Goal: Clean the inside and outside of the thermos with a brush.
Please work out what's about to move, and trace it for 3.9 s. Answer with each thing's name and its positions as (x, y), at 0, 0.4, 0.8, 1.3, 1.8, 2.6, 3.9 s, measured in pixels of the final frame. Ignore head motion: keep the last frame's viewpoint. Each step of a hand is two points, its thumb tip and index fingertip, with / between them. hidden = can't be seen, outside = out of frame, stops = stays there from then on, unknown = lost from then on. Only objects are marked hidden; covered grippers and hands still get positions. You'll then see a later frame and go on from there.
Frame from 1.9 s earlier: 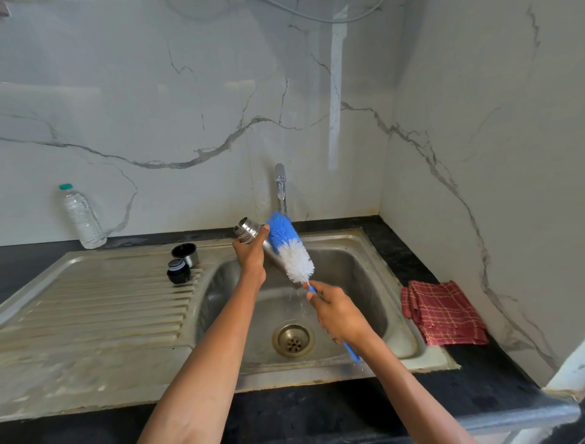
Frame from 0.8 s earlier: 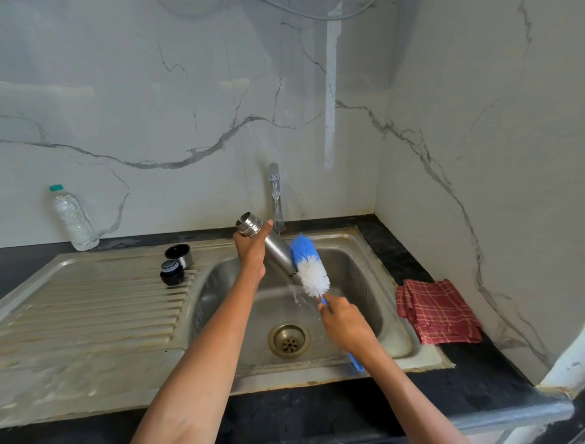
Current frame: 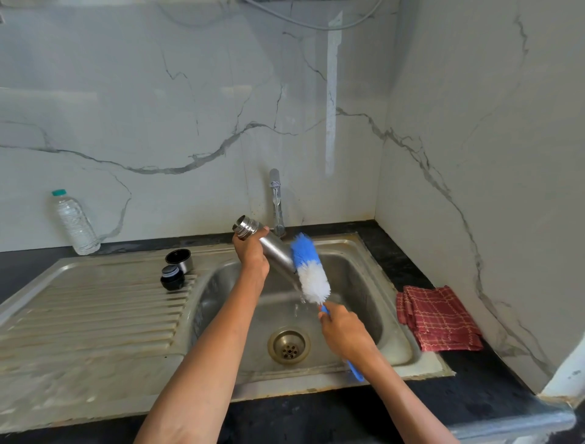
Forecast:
stainless steel thermos: (271, 247) (249, 245) (243, 245) (238, 249) (242, 250) (253, 260) (205, 267)
blue and white bottle brush: (314, 283) (313, 285) (298, 277) (291, 289) (297, 297) (325, 273) (333, 293)
left hand: (271, 232)/(252, 228) (237, 223)/(222, 236) (221, 226)/(211, 238) (220, 226)/(208, 237) (227, 226)/(212, 236) (264, 242)/(247, 230) (237, 289)/(251, 259)
right hand: (323, 311)/(320, 316) (326, 308)/(314, 310) (309, 300)/(295, 300) (305, 307)/(294, 307) (314, 315)/(301, 315) (342, 296)/(338, 303) (368, 319)/(356, 304)

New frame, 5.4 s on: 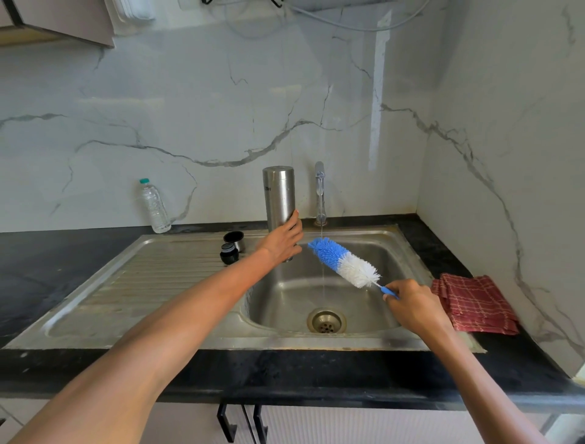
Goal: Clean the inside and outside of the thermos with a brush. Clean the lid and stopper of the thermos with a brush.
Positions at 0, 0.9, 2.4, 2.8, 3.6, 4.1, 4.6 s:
stainless steel thermos: (281, 211) (162, 230) (147, 249) stops
blue and white bottle brush: (358, 272) (271, 255) (249, 279) (255, 279) (313, 273) (344, 277) (369, 251)
black thermos stopper: (229, 254) (229, 254) (229, 254) (229, 254) (229, 249) (262, 238) (316, 238)
left hand: (270, 245)/(295, 239) (173, 262)/(196, 252) (141, 282)/(172, 271) (143, 284)/(176, 271) (244, 251)/(221, 248) (277, 245)/(264, 234) (325, 245)/(319, 238)
right hand: (389, 293)/(384, 297) (299, 278)/(294, 274) (278, 296)/(275, 291) (286, 295)/(282, 293) (344, 296)/(339, 300) (376, 298)/(376, 307) (392, 278)/(387, 284)

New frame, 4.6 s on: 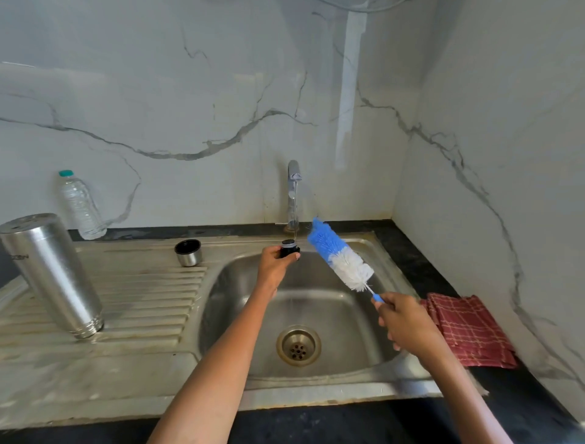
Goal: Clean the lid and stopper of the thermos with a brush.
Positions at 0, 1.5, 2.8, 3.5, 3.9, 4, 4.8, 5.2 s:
blue and white bottle brush: (352, 269) (320, 258) (314, 253) (311, 254) (317, 258) (317, 263) (327, 273) (327, 266)
left hand: (298, 258)/(291, 249) (292, 254)/(281, 242) (297, 254)/(286, 244) (291, 250)/(282, 246) (295, 253)/(291, 247) (294, 252)/(289, 246) (287, 253)/(277, 241) (294, 256)/(291, 246)
right hand: (379, 302)/(373, 310) (346, 290)/(338, 289) (337, 276)/(331, 279) (327, 277)/(316, 277) (333, 279)/(322, 278) (333, 283)/(323, 282) (349, 301)/(338, 295) (350, 296)/(342, 277)

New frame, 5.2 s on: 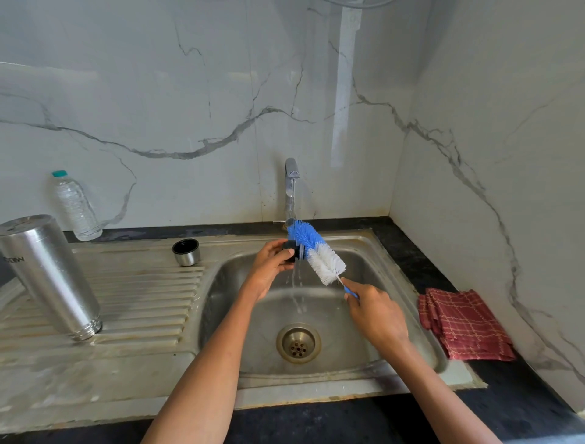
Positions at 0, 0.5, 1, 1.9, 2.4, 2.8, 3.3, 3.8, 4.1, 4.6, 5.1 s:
blue and white bottle brush: (326, 264) (317, 257) (313, 262) (319, 264) (318, 258) (319, 259) (323, 264) (320, 258) (318, 264) (321, 260) (326, 260)
left hand: (292, 254)/(289, 244) (278, 240)/(287, 248) (275, 241)/(284, 246) (296, 257)/(288, 247) (302, 262)/(293, 244) (299, 261)/(285, 241) (307, 264)/(294, 252) (297, 249)/(296, 253) (293, 245)/(292, 250) (290, 245)/(295, 249) (299, 265)/(289, 243)
right hand: (350, 293)/(341, 273) (339, 286)/(332, 267) (333, 291)/(326, 274) (337, 291)/(331, 275) (337, 285)/(329, 268) (341, 289)/(331, 277) (350, 295)/(336, 276) (341, 292)/(328, 277) (336, 295)/(328, 277) (338, 290)/(328, 277) (346, 286)/(336, 271)

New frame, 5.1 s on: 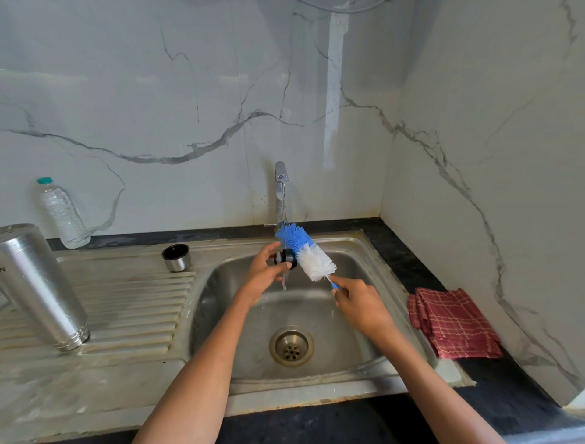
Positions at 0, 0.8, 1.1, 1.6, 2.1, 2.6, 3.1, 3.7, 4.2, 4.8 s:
blue and white bottle brush: (316, 263) (309, 273) (307, 275) (310, 273) (308, 276) (310, 273) (307, 272) (311, 273) (315, 271) (316, 270)
black thermos stopper: (285, 259) (280, 261) (273, 255) (285, 252) (282, 253) (285, 253) (281, 250) (287, 254) (280, 256) (284, 258)
left hand: (290, 268)/(281, 246) (290, 270)/(278, 243) (285, 264)/(270, 242) (288, 258)/(277, 248) (287, 261)/(277, 250) (291, 257)/(282, 245) (287, 255)/(276, 246) (297, 260)/(285, 245) (277, 250)/(276, 255) (282, 256)/(279, 252)
right hand: (336, 288)/(327, 273) (339, 303)/(324, 286) (335, 305)/(321, 290) (330, 299)/(323, 288) (330, 302)/(323, 292) (329, 298)/(323, 287) (327, 298)/(321, 287) (329, 297)/(323, 288) (339, 300)/(332, 284) (342, 291)/(333, 276)

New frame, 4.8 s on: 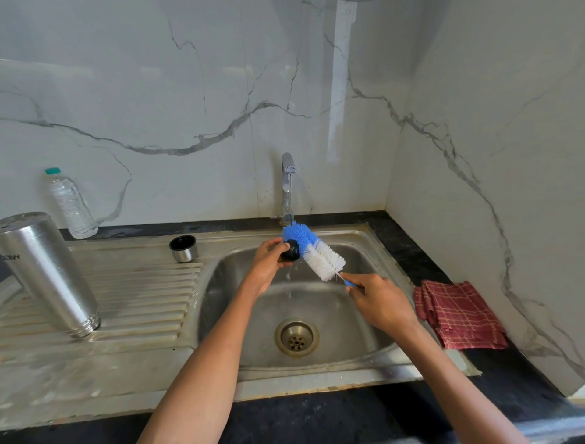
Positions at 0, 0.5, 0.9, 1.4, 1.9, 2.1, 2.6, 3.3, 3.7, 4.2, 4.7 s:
blue and white bottle brush: (324, 261) (311, 259) (307, 256) (305, 245) (307, 244) (307, 253) (298, 270) (270, 270) (256, 270) stops
black thermos stopper: (290, 250) (282, 240) (277, 237) (284, 248) (283, 241) (273, 237) (242, 244) (170, 271) (159, 281) (156, 271) (151, 271)
left hand: (288, 248)/(285, 244) (281, 238)/(277, 231) (285, 242)/(274, 230) (290, 241)/(285, 241) (284, 240)/(286, 237) (273, 237)/(269, 233) (243, 241)/(235, 239) (181, 275)/(173, 269) (176, 290)/(157, 273) (168, 281)/(145, 266) (158, 279)/(144, 264)
right hand: (349, 282)/(340, 267) (331, 287)/(323, 279) (321, 284)/(312, 276) (323, 277)/(318, 257) (324, 275)/(319, 260) (326, 280)/(319, 277) (325, 289)/(320, 283) (315, 293)/(310, 281) (298, 290)/(292, 279) stops

